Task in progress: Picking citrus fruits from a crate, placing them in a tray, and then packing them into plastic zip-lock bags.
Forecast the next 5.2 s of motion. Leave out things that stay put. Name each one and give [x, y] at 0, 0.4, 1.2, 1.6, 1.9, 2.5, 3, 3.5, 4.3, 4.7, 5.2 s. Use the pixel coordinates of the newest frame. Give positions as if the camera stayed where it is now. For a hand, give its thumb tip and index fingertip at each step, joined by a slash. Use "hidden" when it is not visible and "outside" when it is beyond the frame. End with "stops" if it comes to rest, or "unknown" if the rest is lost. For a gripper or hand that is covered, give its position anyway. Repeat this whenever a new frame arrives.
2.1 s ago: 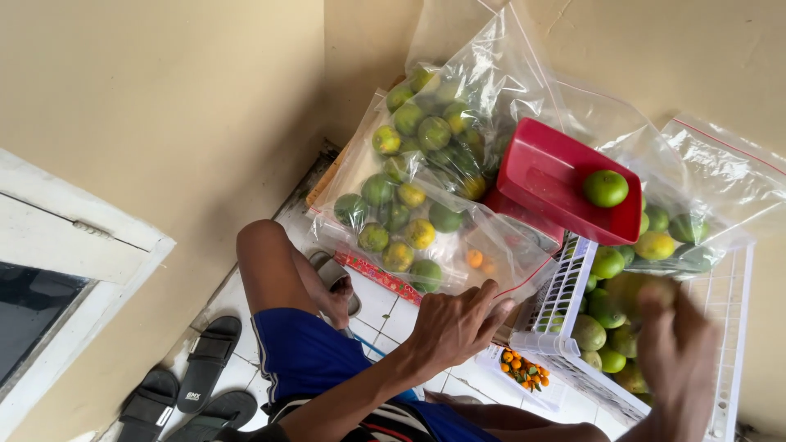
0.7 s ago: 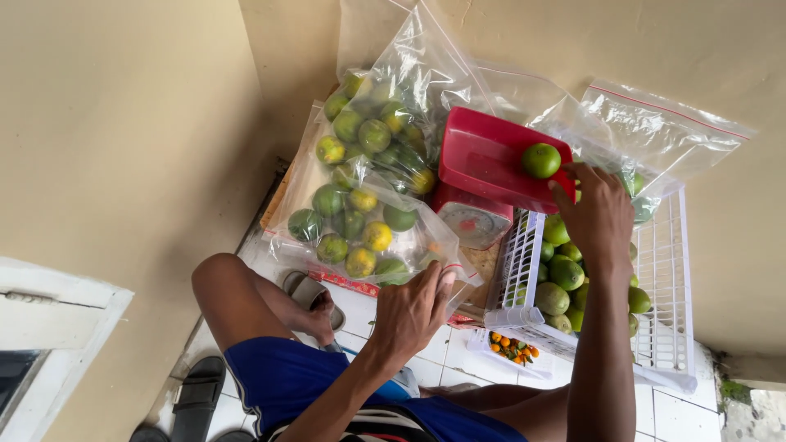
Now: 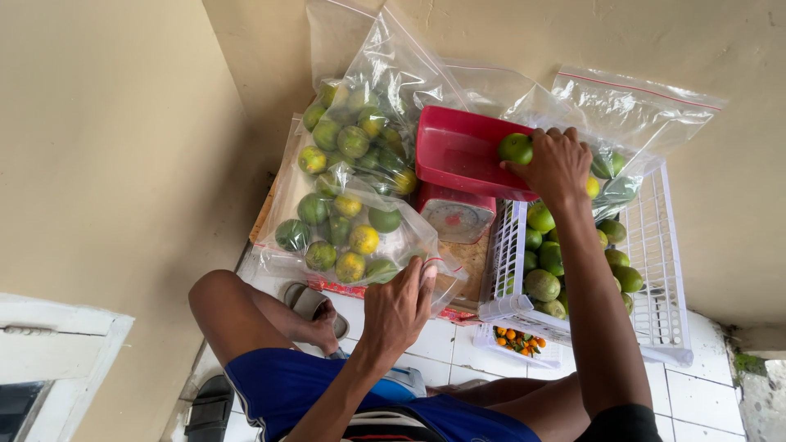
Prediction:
clear zip-lock bag of citrus: [359, 239] [356, 239] [348, 235] [354, 233] [356, 237] [365, 245] [368, 247] [370, 249] [367, 245] [367, 255] [356, 236]
large bright green citrus fruit: [516, 150] [547, 131] [397, 239] [401, 239] [401, 239] [401, 239] [401, 239] [401, 239] [404, 270] [398, 279] [361, 241]
yellowish-green citrus fruit: hidden hidden hidden hidden hidden [396, 291] [396, 291] [396, 291] [387, 320] [376, 349] [358, 320]
left hand: [434, 272]/[425, 276] [436, 274]/[425, 277] [444, 276]/[432, 272] [449, 275]/[435, 271] [448, 278]/[433, 280] [441, 311]/[434, 304] [394, 297]/[370, 313] [422, 320]/[429, 321] [420, 323]/[408, 308] [396, 339]/[398, 322] [313, 294]/[320, 279]
right hand: [506, 163]/[535, 144] [529, 151]/[564, 135] [425, 286]/[419, 268] [429, 285]/[425, 271] [437, 297]/[434, 285] [483, 257]/[463, 241] [488, 252]/[472, 220] [491, 242]/[473, 221] [479, 231]/[467, 214] [484, 226]/[464, 212] [459, 180]/[451, 184]

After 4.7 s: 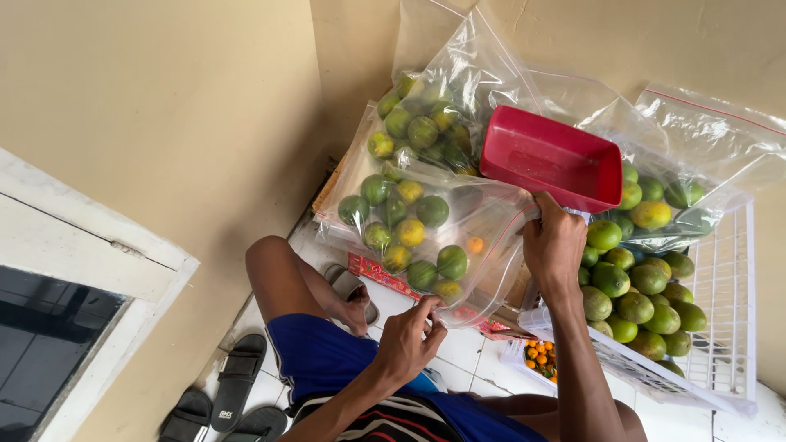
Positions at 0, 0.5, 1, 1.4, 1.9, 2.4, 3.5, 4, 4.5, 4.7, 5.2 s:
clear zip-lock bag of citrus: [424, 236] [420, 213] [398, 178] [404, 174] [422, 175] [422, 181] [422, 172] [417, 158] [402, 166] stops
large bright green citrus fruit: [452, 262] [426, 217] [393, 185] [405, 183] [422, 193] [419, 198] [419, 183] [413, 180] [405, 174] stops
yellowish-green citrus fruit: [448, 291] [444, 254] [437, 207] hidden hidden hidden hidden hidden hidden hidden hidden
left hand: [438, 321]/[442, 305] [374, 257]/[382, 246] [315, 106]/[332, 83] [323, 47]/[351, 33] [353, 62]/[376, 76] [350, 62]/[368, 98] [347, 79]/[361, 67] [356, 77]/[356, 63] [358, 81]/[359, 69] [357, 85]/[357, 73] [357, 92]/[359, 83]
right hand: [545, 226]/[528, 209] [528, 177]/[519, 180] [506, 121]/[503, 129] [529, 119]/[535, 121] [551, 123]/[571, 153] [539, 138]/[555, 156] [558, 124]/[553, 115] [553, 102]/[563, 86] [377, 93]/[377, 81] [377, 89]/[377, 85] [372, 93]/[373, 83]

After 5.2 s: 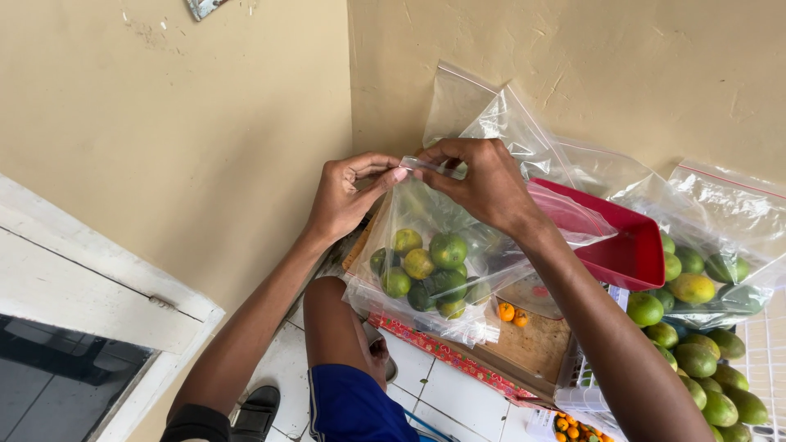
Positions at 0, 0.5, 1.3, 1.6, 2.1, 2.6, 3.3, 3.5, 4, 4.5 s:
left hand: [404, 174]/[406, 165] [403, 175]/[406, 168] [405, 175]/[408, 170] [405, 174]/[409, 170] [408, 171]/[410, 165] [414, 175]/[417, 167] [416, 178]/[420, 169] [419, 176]/[425, 171] [418, 181]/[425, 183] [427, 181]/[433, 180]
right hand: [419, 175]/[419, 166] [414, 174]/[414, 166] [419, 174]/[419, 169] [420, 175]/[419, 170] [431, 176]/[432, 171] [432, 179]/[436, 175] [432, 188]/[439, 181] [433, 186]/[439, 180] [440, 193]/[444, 183] [447, 189]/[448, 181]

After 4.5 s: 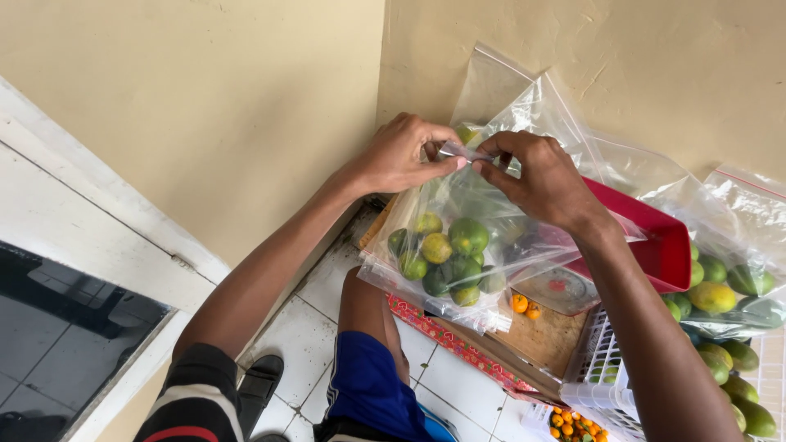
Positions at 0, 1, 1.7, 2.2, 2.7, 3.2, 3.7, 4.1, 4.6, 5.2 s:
left hand: [462, 162]/[467, 162] [463, 167]/[467, 162] [470, 169]/[470, 171] [473, 170]/[474, 173] [472, 169]/[477, 172] [474, 170]/[477, 170] [473, 173]/[473, 173] [476, 174]/[477, 176] [475, 176]/[475, 176] [480, 181]/[481, 182]
right hand: [479, 172]/[480, 165] [486, 180]/[488, 173] [488, 181]/[485, 178] [490, 179]/[488, 175] [489, 183]/[489, 176] [487, 182]/[489, 177] [489, 190]/[497, 182] [492, 190]/[499, 183] [495, 193]/[501, 184] [504, 192]/[508, 184]

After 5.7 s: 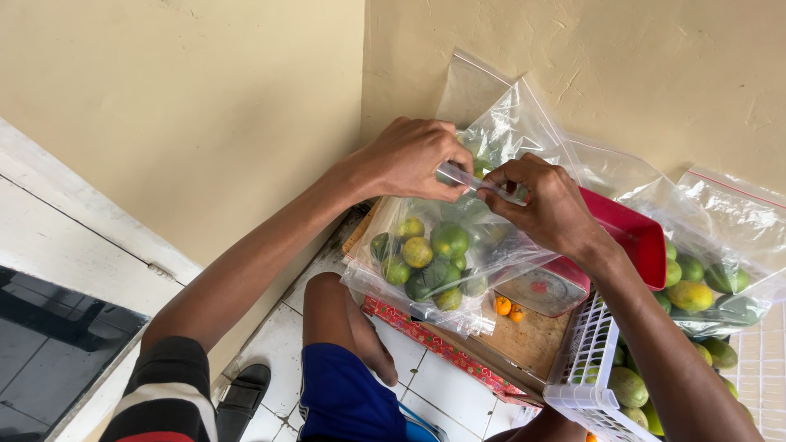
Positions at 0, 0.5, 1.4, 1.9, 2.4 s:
left hand: [458, 187]/[461, 179] [460, 183]/[462, 186] [471, 182]/[478, 185] [469, 186]/[468, 189] [477, 189]/[476, 179]

